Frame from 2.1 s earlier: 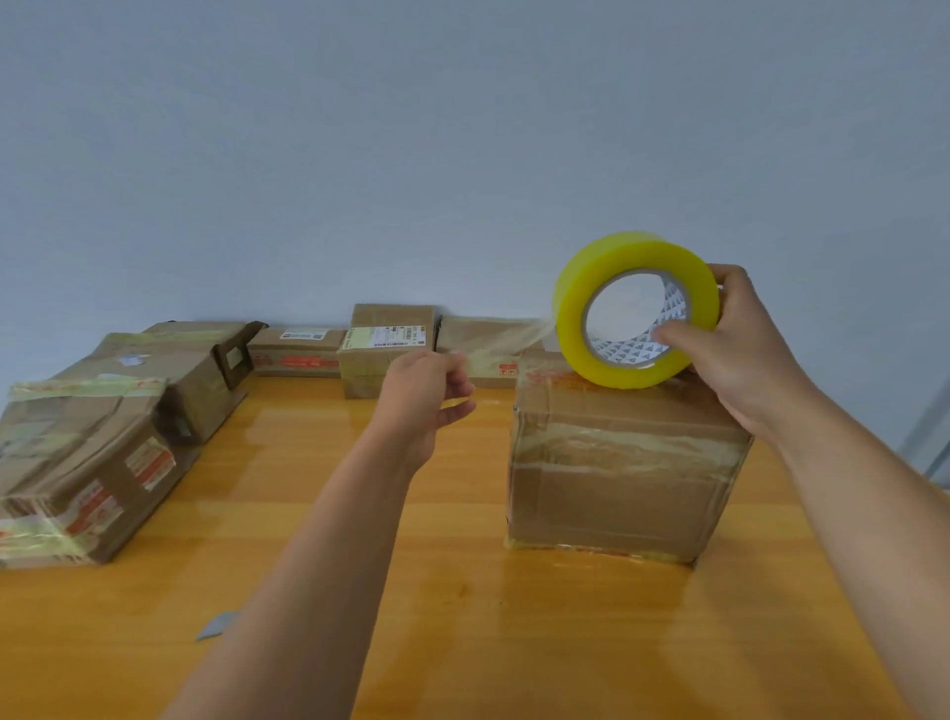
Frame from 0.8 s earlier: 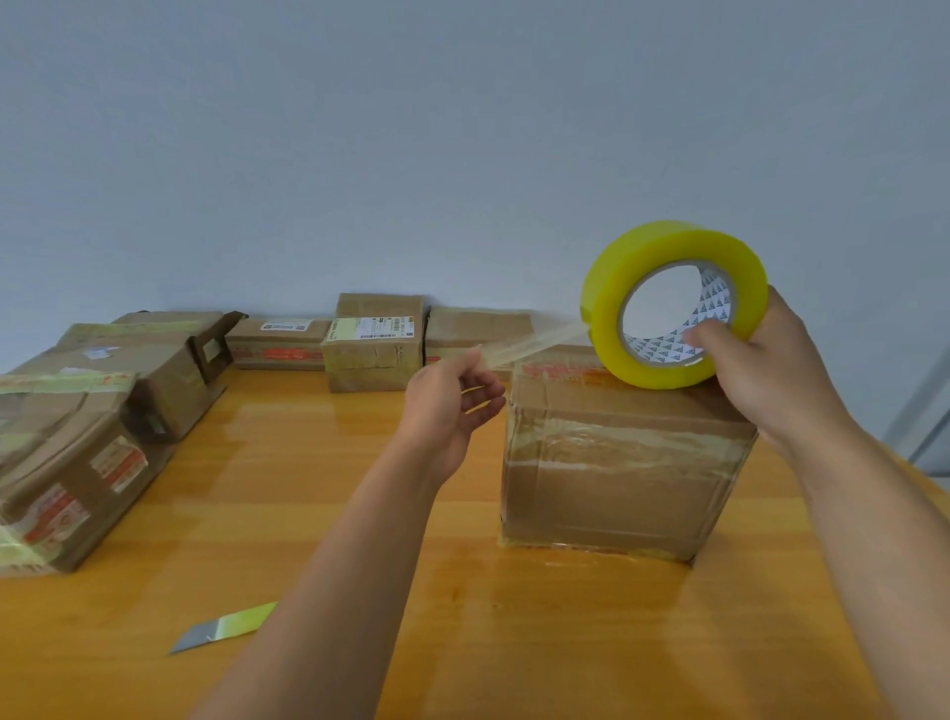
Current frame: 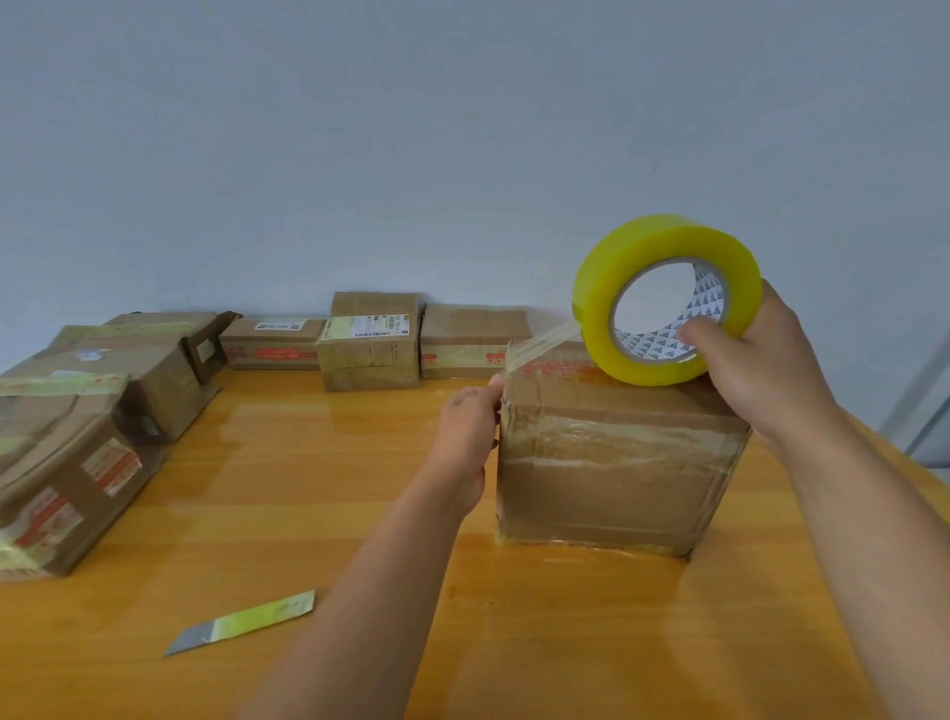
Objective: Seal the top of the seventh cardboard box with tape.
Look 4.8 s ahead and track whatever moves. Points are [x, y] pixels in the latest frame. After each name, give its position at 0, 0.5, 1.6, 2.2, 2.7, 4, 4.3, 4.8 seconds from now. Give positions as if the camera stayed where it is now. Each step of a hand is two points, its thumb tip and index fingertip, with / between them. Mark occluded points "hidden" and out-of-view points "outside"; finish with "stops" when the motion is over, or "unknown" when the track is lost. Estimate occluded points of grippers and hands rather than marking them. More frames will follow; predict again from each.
yellow tape roll: [667, 301] [667, 300] [559, 294] [584, 293] [606, 295] stops
open-ended cardboard box with white label: [615, 453] [615, 453] [518, 451] stops
left hand: [499, 378]/[518, 398] [487, 376]/[506, 353] [426, 387]/[411, 353] [427, 386]/[410, 352] [434, 379]/[419, 345] [497, 366]/[467, 323] [566, 397]/[488, 322] [548, 404]/[436, 325]
right hand: [684, 325]/[690, 295] [683, 323]/[689, 290] [565, 326]/[565, 308] [592, 326]/[603, 301] [601, 330]/[613, 307] [605, 336]/[611, 306] stops

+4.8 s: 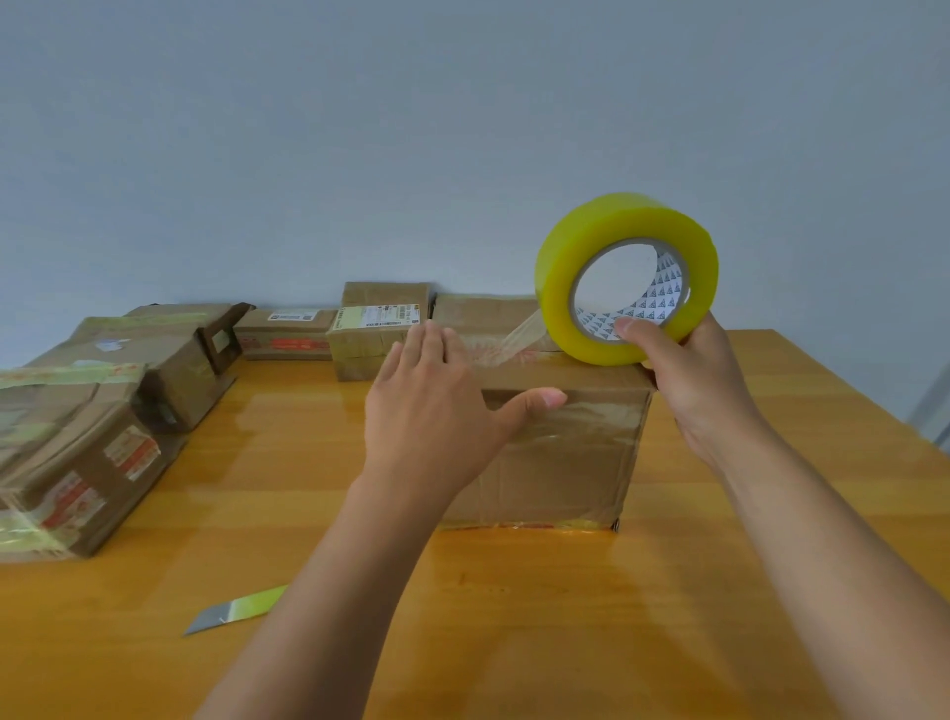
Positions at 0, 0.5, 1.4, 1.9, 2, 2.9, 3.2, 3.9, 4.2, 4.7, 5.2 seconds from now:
yellow tape roll: [626, 279] [619, 279] [652, 278] [649, 278] [649, 279] [695, 289] [697, 291] [695, 291] [690, 287] [693, 290] [771, 337]
left hand: [558, 390]/[446, 312] [583, 404]/[514, 313] [575, 407]/[542, 328] [581, 404]/[546, 330] [581, 402]/[551, 330] [595, 398]/[563, 318] [596, 398]/[569, 330] [596, 397]/[582, 328] [598, 399]/[593, 323] [600, 402]/[593, 321] [596, 400]/[599, 326]
right hand: [615, 319]/[622, 286] [604, 316]/[623, 278] [661, 301]/[659, 268] [640, 311]/[654, 271] [642, 311]/[650, 274] [666, 333]/[669, 303] [675, 331]/[675, 300] [673, 327]/[681, 296] [657, 324]/[659, 300] [659, 329]/[657, 306] [754, 375]/[760, 357]

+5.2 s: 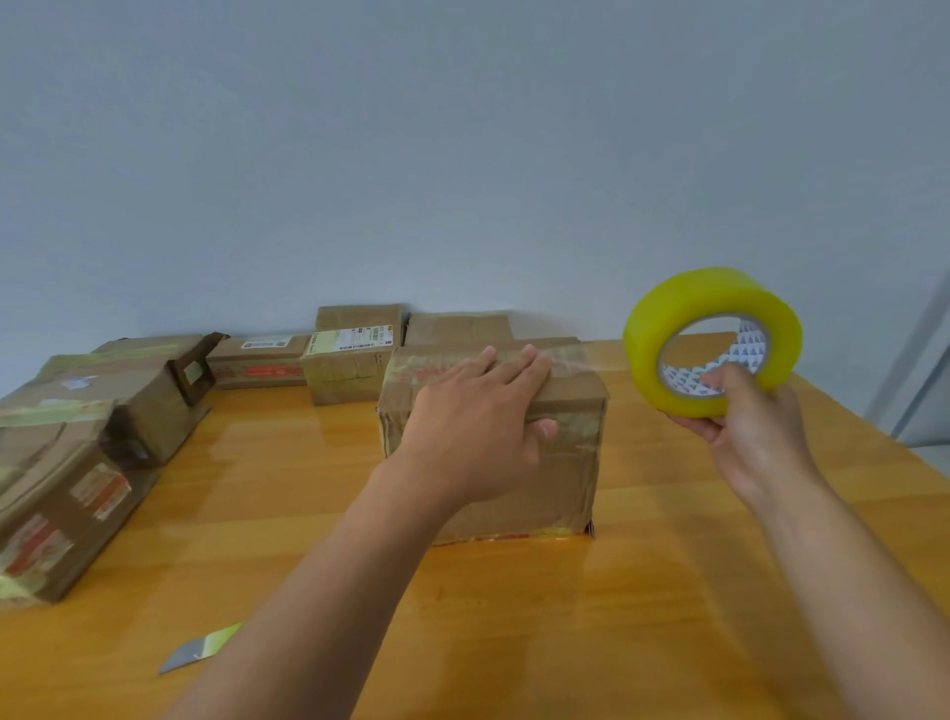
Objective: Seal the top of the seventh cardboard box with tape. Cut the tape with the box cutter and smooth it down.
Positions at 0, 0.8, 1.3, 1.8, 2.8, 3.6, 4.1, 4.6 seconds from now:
yellow tape roll: [712, 341] [614, 387] [577, 400] [604, 395] [632, 445] [622, 446] stops
open-ended cardboard box with white label: [493, 441] [450, 439] [420, 432] [423, 435] [430, 438] [420, 442] stops
yellow-green box cutter: [217, 639] [217, 639] [217, 639] [217, 639] [217, 639] [217, 639] [174, 679] [351, 637]
left hand: [554, 410]/[554, 339] [577, 389]/[544, 350] [531, 372]/[523, 326] [531, 375]/[528, 333] [535, 382]/[532, 333] [465, 399]/[472, 340] [386, 419]/[420, 356] [413, 416]/[429, 362]
right hand: [704, 377]/[707, 360] [600, 418]/[598, 405] [548, 422]/[551, 414] [596, 422]/[607, 400] [642, 460]/[685, 415] [433, 562]/[423, 548] [296, 615]/[257, 599] [437, 594]/[424, 577]

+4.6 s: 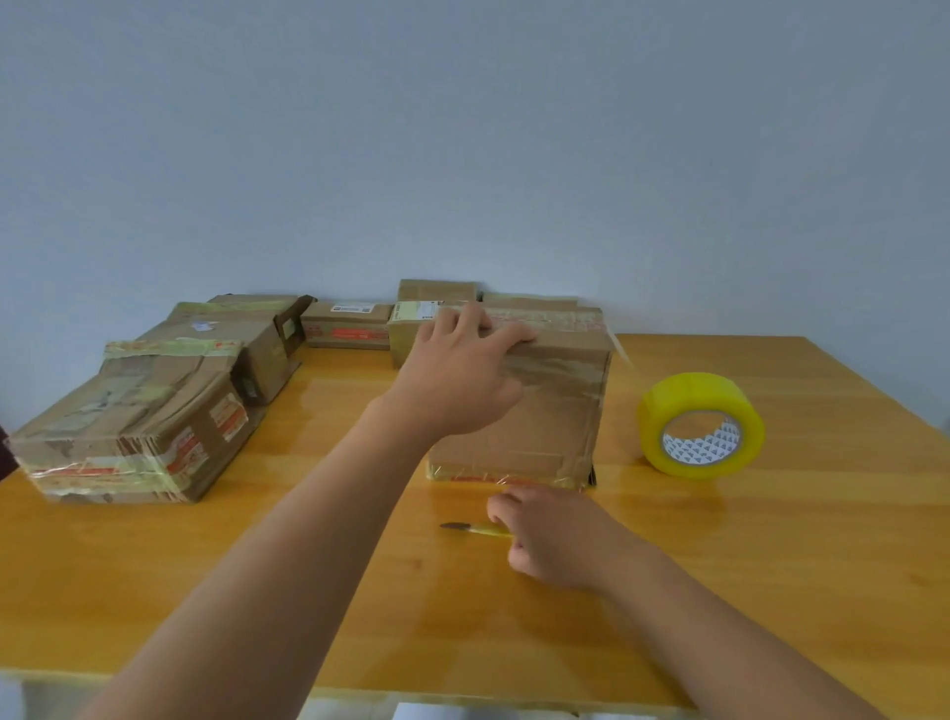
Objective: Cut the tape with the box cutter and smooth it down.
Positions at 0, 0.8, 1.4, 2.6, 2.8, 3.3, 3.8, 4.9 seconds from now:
open-ended cardboard box with white label: [514, 401] [520, 391] [529, 378] [528, 384] [521, 386] [527, 387] [526, 386] [519, 391]
yellow-green box cutter: [487, 530] [727, 349] [711, 326] [695, 361] [696, 360] [685, 367] [703, 369] [569, 558]
left hand: [515, 373]/[530, 327] [598, 322]/[604, 288] [621, 325]/[630, 335] [621, 328]/[616, 351] [613, 333]/[592, 352] [619, 327]/[594, 347] [613, 327]/[588, 345] [613, 325]/[594, 353]
right hand: [518, 534]/[505, 519] [685, 391]/[676, 360] [688, 340]/[672, 346] [680, 362]/[669, 358] [683, 360]/[669, 354] [656, 369]/[650, 365] [685, 378]/[694, 370] [627, 382]/[649, 348]

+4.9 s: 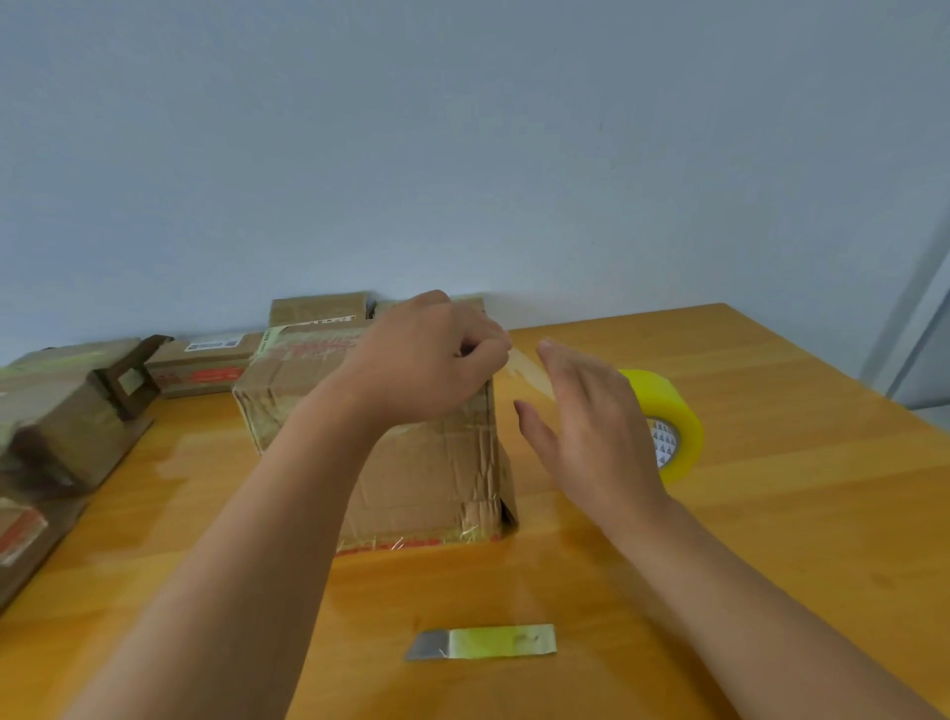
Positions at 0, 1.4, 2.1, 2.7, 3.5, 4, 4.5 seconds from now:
yellow tape roll: [653, 425] [599, 434] [554, 421] stops
open-ended cardboard box with white label: [383, 438] [321, 441] [311, 445] stops
left hand: [490, 334]/[480, 369] [427, 353]/[448, 348] [426, 355]/[410, 363] [423, 361]/[400, 377] [413, 349]/[451, 343] [386, 339]/[431, 322] [362, 336]/[402, 297]
right hand: [528, 398]/[549, 351] [507, 478]/[512, 490] [481, 513]/[500, 545] [488, 495]/[466, 469] [431, 370]/[428, 377] [415, 382]/[414, 394] [382, 374]/[387, 333]

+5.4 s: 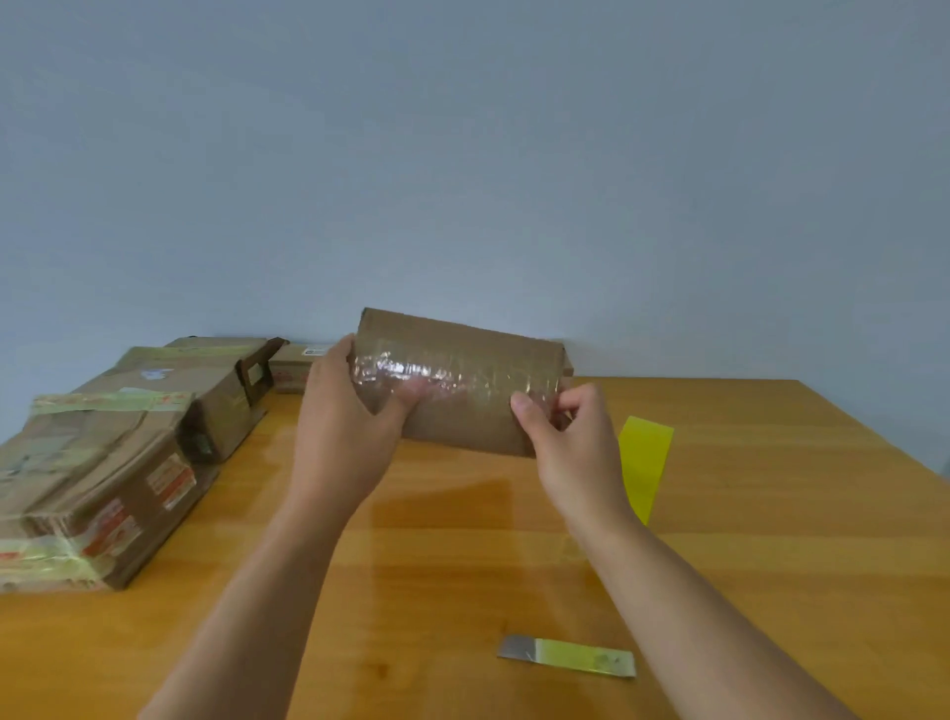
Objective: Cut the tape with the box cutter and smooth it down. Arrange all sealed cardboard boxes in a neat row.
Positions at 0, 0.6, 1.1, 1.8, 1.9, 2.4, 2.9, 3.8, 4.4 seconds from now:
open-ended cardboard box with white label: [460, 383] [441, 454] [447, 457] [449, 448] [446, 437] [455, 378] [644, 245] [789, 361] [757, 371]
left hand: [422, 376]/[358, 336] [453, 492]/[345, 440] [402, 474]/[362, 451] [401, 467]/[366, 431] [389, 466]/[365, 427] [378, 438]/[352, 408] [532, 328]/[497, 278] [679, 438]/[653, 403] [678, 430]/[658, 409]
right hand: [518, 395]/[549, 410] [477, 491]/[531, 502] [515, 474]/[531, 494] [521, 466]/[538, 489] [527, 462]/[531, 472] [560, 437]/[556, 473] [803, 308]/[746, 317] [752, 427]/[874, 393] [709, 429]/[764, 417]

